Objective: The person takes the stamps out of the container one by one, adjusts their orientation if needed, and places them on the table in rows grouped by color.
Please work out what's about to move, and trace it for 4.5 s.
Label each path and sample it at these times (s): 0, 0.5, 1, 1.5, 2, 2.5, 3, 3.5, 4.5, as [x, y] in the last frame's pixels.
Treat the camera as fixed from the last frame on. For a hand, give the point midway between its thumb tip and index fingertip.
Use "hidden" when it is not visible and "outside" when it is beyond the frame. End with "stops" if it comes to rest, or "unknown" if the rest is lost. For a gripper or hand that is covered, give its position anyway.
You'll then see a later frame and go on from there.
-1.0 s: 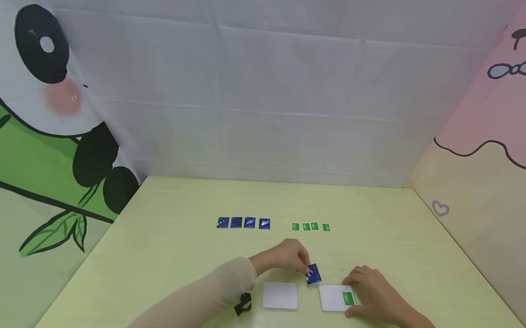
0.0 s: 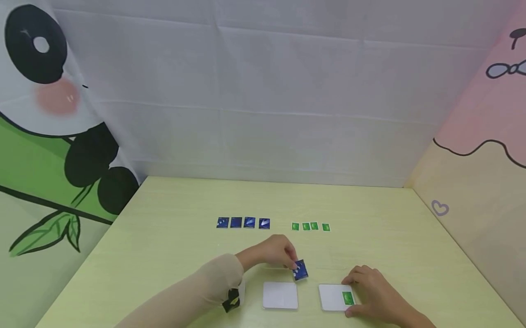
blue stamp: [300, 270] [294, 268] [289, 268] [282, 268] [272, 264] [259, 260] [250, 254] [239, 252] [227, 245]
left hand: [288, 267] [282, 264] [278, 264] [270, 263] [261, 259] [248, 255] [239, 251] [228, 248] [217, 242]

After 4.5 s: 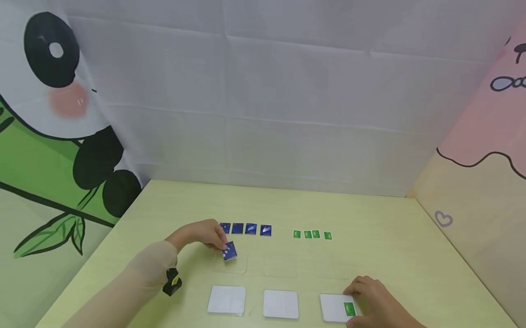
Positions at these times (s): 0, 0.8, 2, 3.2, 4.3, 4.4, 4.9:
blue stamp: [229, 251] [219, 243] [211, 236] [207, 230] stops
left hand: [219, 247] [210, 239] [201, 232] [199, 225] [202, 223] stops

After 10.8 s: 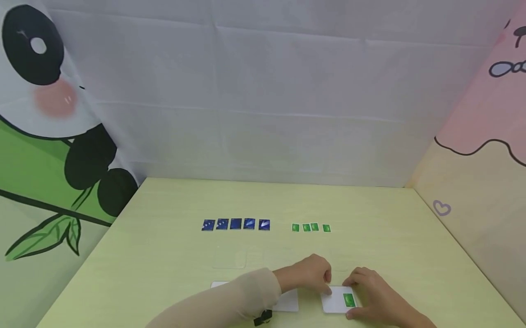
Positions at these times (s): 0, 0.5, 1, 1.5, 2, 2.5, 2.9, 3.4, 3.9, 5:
green stamp: [349, 300] [349, 300] [350, 297] [349, 297] [345, 293] [341, 290] [336, 288] [332, 288] [329, 289] [318, 287]
left hand: [320, 288] [329, 292] [342, 296] [341, 295] [337, 291] [333, 290] [326, 287] [322, 285] [320, 285] [310, 279]

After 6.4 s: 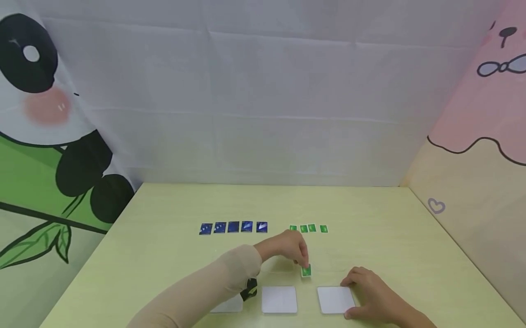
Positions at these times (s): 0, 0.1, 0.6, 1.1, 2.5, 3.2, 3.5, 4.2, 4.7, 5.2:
green stamp: [306, 271] [305, 270] [300, 263] [294, 258] [285, 244] [284, 238] [283, 237] [282, 233] stops
left hand: [299, 265] [297, 263] [292, 258] [287, 251] [278, 238] [277, 233] [276, 231] [275, 228] stops

